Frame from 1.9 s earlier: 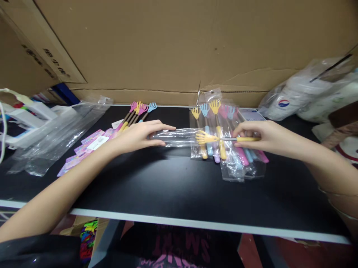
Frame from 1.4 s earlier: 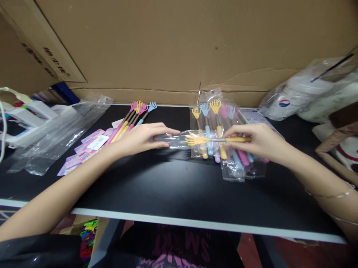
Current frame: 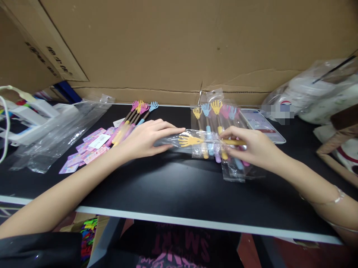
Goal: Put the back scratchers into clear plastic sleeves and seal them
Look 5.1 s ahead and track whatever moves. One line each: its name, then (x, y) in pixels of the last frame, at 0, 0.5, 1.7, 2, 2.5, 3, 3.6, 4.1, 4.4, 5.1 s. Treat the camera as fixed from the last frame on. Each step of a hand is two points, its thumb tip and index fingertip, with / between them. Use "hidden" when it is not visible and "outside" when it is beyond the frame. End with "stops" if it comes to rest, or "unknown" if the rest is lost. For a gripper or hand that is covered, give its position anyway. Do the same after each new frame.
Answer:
yellow back scratcher: (213, 141) (211, 142) (206, 143) (206, 143) (204, 140) (202, 138) (204, 138) (206, 136) (209, 135) (204, 136)
clear plastic sleeve: (189, 141) (189, 142) (189, 142) (189, 141) (190, 142) (191, 140) (195, 139) (199, 138) (203, 136) (202, 137)
left hand: (172, 144)/(183, 130) (175, 147)/(184, 132) (169, 144)/(177, 133) (167, 142)/(175, 131) (173, 145)/(181, 133) (170, 145)/(180, 122) (162, 139)/(170, 127) (164, 140)/(171, 122) (161, 138)/(166, 119) (167, 144)/(172, 124)
right hand: (227, 146)/(221, 141) (227, 143)/(216, 140) (220, 146)/(219, 144) (222, 150)/(221, 146) (222, 145)/(216, 140) (222, 144)/(216, 139) (222, 143)/(220, 139) (223, 142)/(220, 133) (227, 142)/(223, 134) (224, 140)/(228, 136)

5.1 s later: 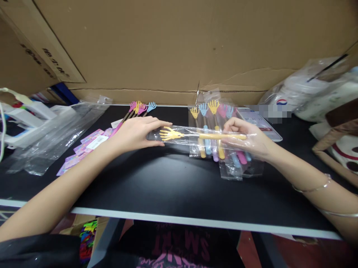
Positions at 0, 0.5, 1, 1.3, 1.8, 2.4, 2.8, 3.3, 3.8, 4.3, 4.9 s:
yellow back scratcher: (202, 136) (194, 132) (193, 131) (190, 131) (188, 136) (188, 133) (189, 132) (188, 137) (188, 136) (189, 133) (189, 133)
clear plastic sleeve: (200, 136) (196, 130) (195, 128) (194, 130) (193, 134) (195, 130) (195, 129) (191, 134) (190, 134) (190, 130) (190, 130)
left hand: (165, 143)/(170, 124) (160, 135)/(163, 119) (161, 136)/(163, 122) (161, 138)/(164, 122) (164, 140)/(167, 127) (165, 138)/(169, 128) (166, 136)/(169, 130) (165, 137)/(163, 141) (167, 142)/(164, 142) (168, 138)/(165, 138) (168, 137)/(165, 137)
right hand: (221, 139)/(225, 135) (229, 125)/(223, 125) (231, 129)/(225, 118) (227, 133)/(223, 120) (224, 133)/(223, 126) (232, 124)/(231, 119) (234, 119)/(237, 124) (232, 119)/(238, 129) (230, 121)/(236, 127) (227, 126)/(226, 122) (226, 130)/(222, 125)

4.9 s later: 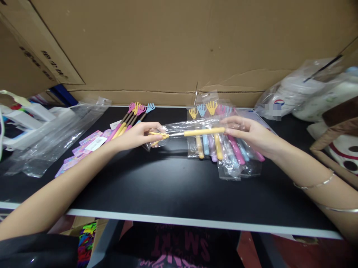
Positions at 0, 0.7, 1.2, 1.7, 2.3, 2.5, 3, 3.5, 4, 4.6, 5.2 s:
clear plastic sleeve: (188, 130) (188, 134) (189, 134) (192, 132) (187, 139) (187, 139) (187, 141) (187, 141) (186, 140) (186, 138) (187, 133)
left hand: (166, 138)/(163, 137) (168, 143)/(165, 142) (168, 143)/(170, 138) (163, 144)/(168, 133) (163, 148)/(163, 147) (163, 148)/(164, 145) (165, 147)/(172, 137) (168, 152)/(178, 141) (165, 149)/(176, 140) (168, 145)/(175, 135) (167, 142)/(174, 131)
right hand: (223, 131)/(220, 125) (222, 130)/(222, 129) (222, 128)/(221, 126) (224, 124)/(227, 120) (221, 130)/(222, 124) (221, 131)/(222, 122) (223, 128)/(228, 126) (223, 128)/(226, 122) (223, 129)/(227, 121) (222, 131)/(227, 123) (218, 139)/(210, 140)

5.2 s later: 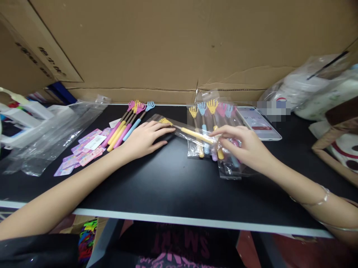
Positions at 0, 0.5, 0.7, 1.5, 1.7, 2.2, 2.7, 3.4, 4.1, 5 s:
yellow back scratcher: (186, 131) (174, 137) (174, 138) (175, 136) (175, 136) (175, 135) (176, 133) stops
clear plastic sleeve: (187, 132) (175, 140) (176, 141) (176, 141) (176, 141) (176, 141) (176, 138) (177, 133) stops
left hand: (168, 140)/(174, 129) (172, 149)/(181, 137) (171, 149)/(181, 139) (170, 150)/(181, 136) (171, 150)/(181, 137) (170, 148)/(180, 138) (168, 146)/(180, 137) (173, 144)/(171, 144) stops
right hand: (219, 138)/(211, 139) (201, 176)/(192, 175) (202, 169)/(197, 173) (201, 168)/(197, 174) (201, 168)/(199, 175) (198, 164)/(197, 169) (188, 164)/(189, 169) (186, 147)/(188, 150) (186, 144)/(188, 147) (186, 146)/(186, 147)

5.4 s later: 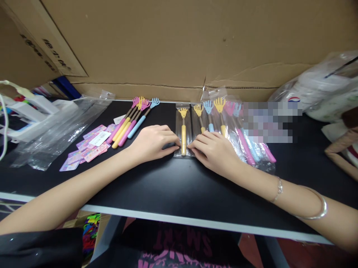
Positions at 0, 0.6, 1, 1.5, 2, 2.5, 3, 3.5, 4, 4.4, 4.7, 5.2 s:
left hand: (179, 146)/(178, 145) (181, 150)/(177, 145) (181, 152)/(177, 146) (181, 152)/(177, 145) (181, 152)/(177, 145) (183, 155)/(178, 145) (182, 153)/(178, 145) (181, 153)/(179, 145) (180, 153)/(179, 145) (179, 149)/(178, 145) stops

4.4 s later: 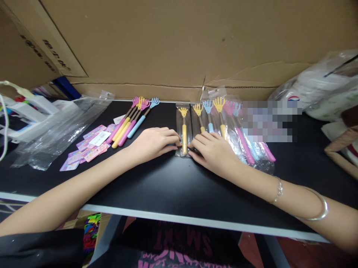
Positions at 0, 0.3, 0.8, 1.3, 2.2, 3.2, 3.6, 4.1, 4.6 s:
left hand: (178, 148)/(178, 145) (181, 149)/(177, 145) (180, 149)/(175, 145) (181, 149)/(174, 146) (180, 151)/(176, 145) (180, 153)/(176, 148) (180, 152)/(171, 150) (181, 149)/(182, 142) (181, 148)/(181, 144)

